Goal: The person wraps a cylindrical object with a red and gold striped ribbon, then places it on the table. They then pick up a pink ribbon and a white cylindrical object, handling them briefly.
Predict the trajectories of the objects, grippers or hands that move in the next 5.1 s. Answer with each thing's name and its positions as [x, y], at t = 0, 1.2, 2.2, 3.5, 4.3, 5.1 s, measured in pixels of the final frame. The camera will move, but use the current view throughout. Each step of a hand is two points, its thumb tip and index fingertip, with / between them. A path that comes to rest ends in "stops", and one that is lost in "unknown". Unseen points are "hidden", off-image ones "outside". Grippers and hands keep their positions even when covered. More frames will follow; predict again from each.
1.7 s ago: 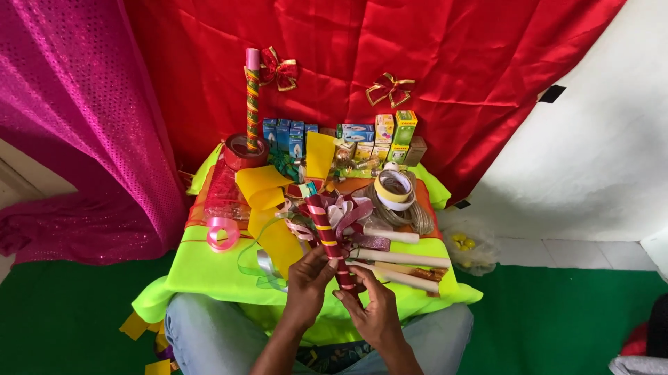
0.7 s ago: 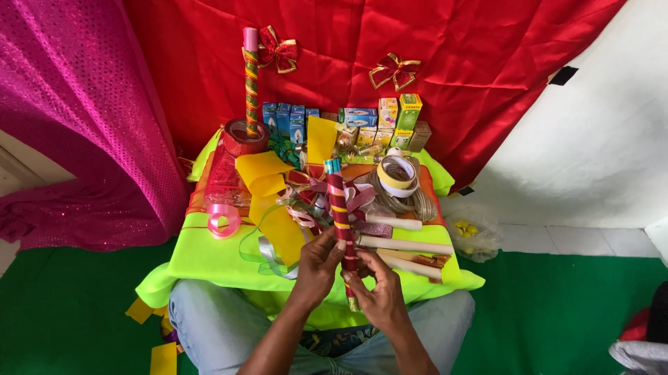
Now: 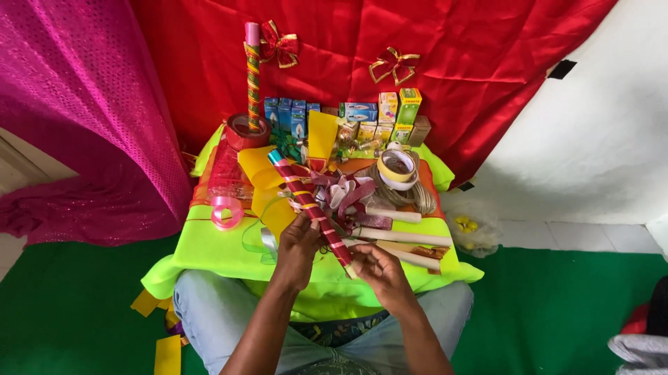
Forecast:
red and gold wrapped tube with blue tip: [313, 214] [314, 214] [315, 208] [316, 209] [312, 209] [339, 216]
left hand: [320, 221]/[327, 212] [311, 209]/[323, 200] [306, 196]/[315, 193] [309, 200]/[317, 196] [306, 203]/[314, 204] [339, 216]/[346, 209]
right hand: [354, 267]/[350, 251] [357, 267]/[346, 259] [357, 270]/[359, 247] [363, 275]/[354, 248] [356, 266]/[351, 249] [354, 276]/[350, 267]

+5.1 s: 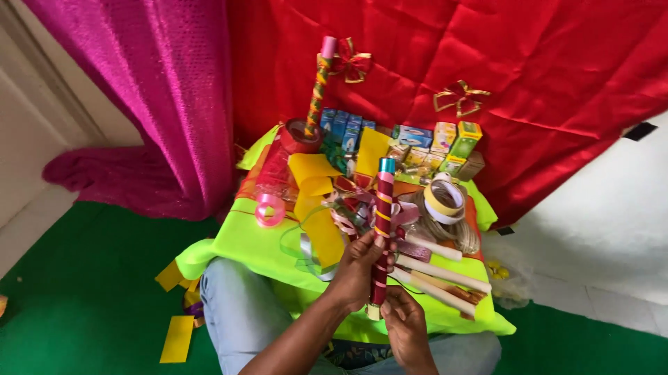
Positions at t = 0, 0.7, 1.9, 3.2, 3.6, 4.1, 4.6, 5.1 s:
red and gold wrapped tube with blue tip: [381, 237] [332, 219] [280, 131] [298, 77] [306, 77] [310, 85] stops
left hand: [384, 239]/[392, 234] [329, 217]/[341, 208] [299, 147]/[286, 130] [299, 92]/[298, 83] [308, 92]/[300, 78] [306, 104]/[299, 90] [288, 160]/[285, 147] [274, 218]/[270, 204]
right hand: [383, 302]/[380, 292] [404, 297]/[395, 286] [396, 295]/[392, 286] [385, 278]/[382, 278] [383, 280]/[380, 279] [383, 275]/[381, 276] [384, 280]/[383, 278] [383, 282]/[383, 280]

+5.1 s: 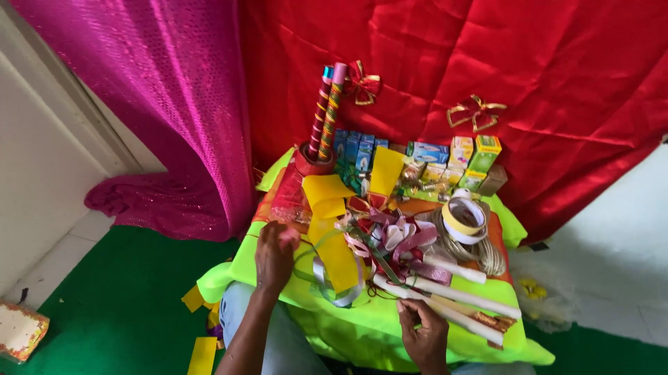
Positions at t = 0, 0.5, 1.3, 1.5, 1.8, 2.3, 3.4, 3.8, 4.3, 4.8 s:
curly pink ribbon: [289, 236] [298, 230] [404, 272] [408, 275] [398, 265] [388, 235] [314, 215] [299, 217] [305, 241] [297, 244]
sheer green ribbon: [336, 231] [336, 231] [336, 231] [336, 231] [336, 231] [336, 231] [373, 254] [384, 258] [412, 255] [412, 256]
left hand: [288, 241]/[285, 226] [285, 226]/[297, 216] [401, 285]/[406, 267] [410, 291]/[416, 287] [368, 257]/[379, 255] [321, 225]/[326, 225] [286, 203]/[280, 214] [269, 212]/[262, 226] [306, 261]/[292, 251] [291, 255]/[275, 244]
right hand: [399, 308]/[399, 305] [400, 308]/[400, 308] [408, 310]/[407, 294] [412, 291]/[411, 281] [444, 276]/[451, 264] [464, 260]/[464, 253] [395, 283]/[395, 272] [447, 265]/[449, 258] [465, 272]/[473, 264] [471, 278]/[481, 266]

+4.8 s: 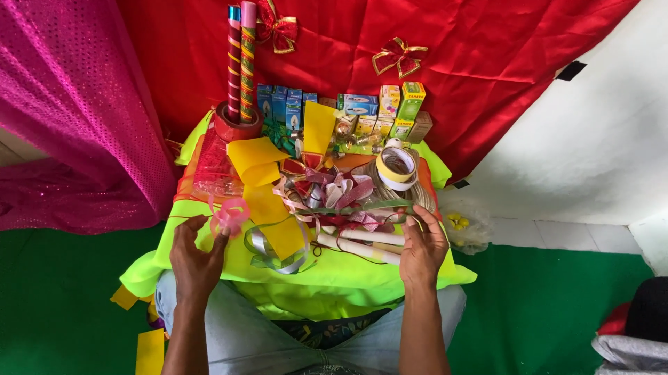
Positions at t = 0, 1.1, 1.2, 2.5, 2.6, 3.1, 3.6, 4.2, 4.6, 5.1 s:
sheer green ribbon: [353, 209] [359, 211] [363, 213] [369, 207] [366, 207] [365, 209] [374, 200] [340, 185] [326, 178] [301, 200]
left hand: [226, 231]/[206, 222] [222, 222]/[210, 213] [232, 219]/[223, 211] [354, 190]/[358, 186] [351, 190]/[356, 186] [351, 191]/[357, 187] [355, 188]/[355, 175] [298, 159]/[301, 156] [269, 149]/[268, 144] [255, 172]/[244, 151]
right hand: [408, 221]/[415, 209] [392, 226]/[395, 215] [391, 224]/[394, 211] [355, 227]/[359, 217] [356, 226]/[360, 214] [361, 227]/[359, 219] [359, 206]/[350, 208] [434, 201]/[418, 198] [376, 226]/[370, 223] [365, 243]/[361, 229]

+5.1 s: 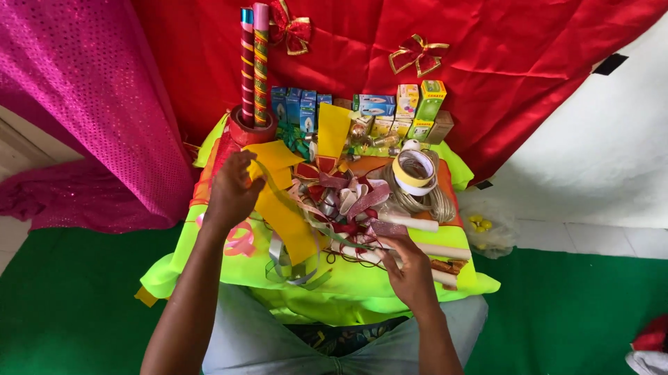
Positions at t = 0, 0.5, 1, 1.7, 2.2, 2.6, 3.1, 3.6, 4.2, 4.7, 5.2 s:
sheer green ribbon: [308, 217] [272, 200] stops
wide glittery mauve ribbon: [362, 197] [362, 197] [372, 194] [358, 185] [349, 149] [317, 140] [313, 183] [320, 197] [328, 197] stops
white tube: [384, 259] [384, 259] [384, 259] [384, 259] [384, 259] [384, 259] [395, 264] [436, 256] [417, 259] [412, 255] [417, 259]
left hand: [267, 178]/[256, 156] [350, 246]/[349, 229] [373, 206]/[362, 193] [337, 151]/[341, 148] [337, 102]/[334, 62] [286, 78]/[274, 46] [292, 145]/[290, 127] [367, 245]/[374, 230] [348, 217]/[347, 217] stops
right hand: [379, 252]/[376, 237] [386, 265]/[386, 253] [386, 265]/[386, 253] [384, 265]/[386, 253] [385, 265]/[387, 253] [392, 264]/[392, 253] [399, 268]/[395, 256] [444, 264]/[438, 252] [422, 263]/[417, 251] [416, 263]/[413, 253] [419, 263]/[414, 256]

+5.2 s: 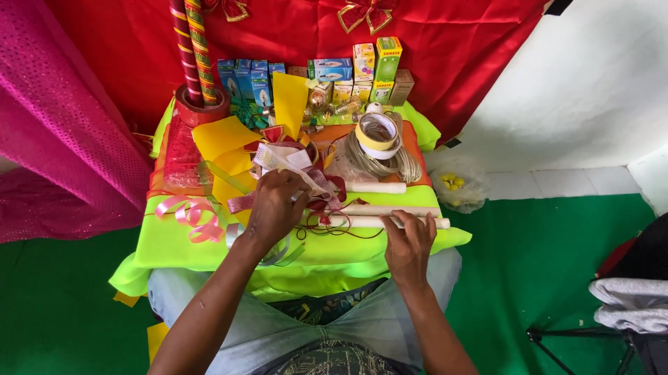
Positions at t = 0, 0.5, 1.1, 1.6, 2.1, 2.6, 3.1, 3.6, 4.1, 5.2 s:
sheer green ribbon: [229, 180] [229, 180] [229, 180] [331, 220] [335, 212] [297, 210] [254, 193] [242, 201] [232, 196] [223, 189]
white tube: [384, 222] [387, 220] [420, 217] [393, 215] [385, 221] [385, 226] [388, 208] [344, 195] [352, 197] [352, 214]
dark red string: [339, 223] [339, 223] [339, 223] [339, 223] [335, 230] [333, 227] [311, 218] [312, 223] stops
left hand: [309, 192]/[309, 192] [307, 192]/[308, 190] [301, 193]/[302, 186] [359, 230]/[336, 208] [338, 222]/[334, 212] [322, 206]/[327, 215] [273, 191]/[276, 196] [288, 206]/[295, 207] [249, 191]/[259, 197] [295, 190]/[291, 170]
right hand: [388, 226]/[382, 220] [391, 226]/[386, 217] [426, 219]/[412, 219] [397, 222]/[394, 211] [390, 229]/[387, 215] [388, 231]/[382, 220] [398, 232]/[405, 213] [327, 209]/[336, 191] [339, 214]/[347, 198] [337, 221]/[341, 217]

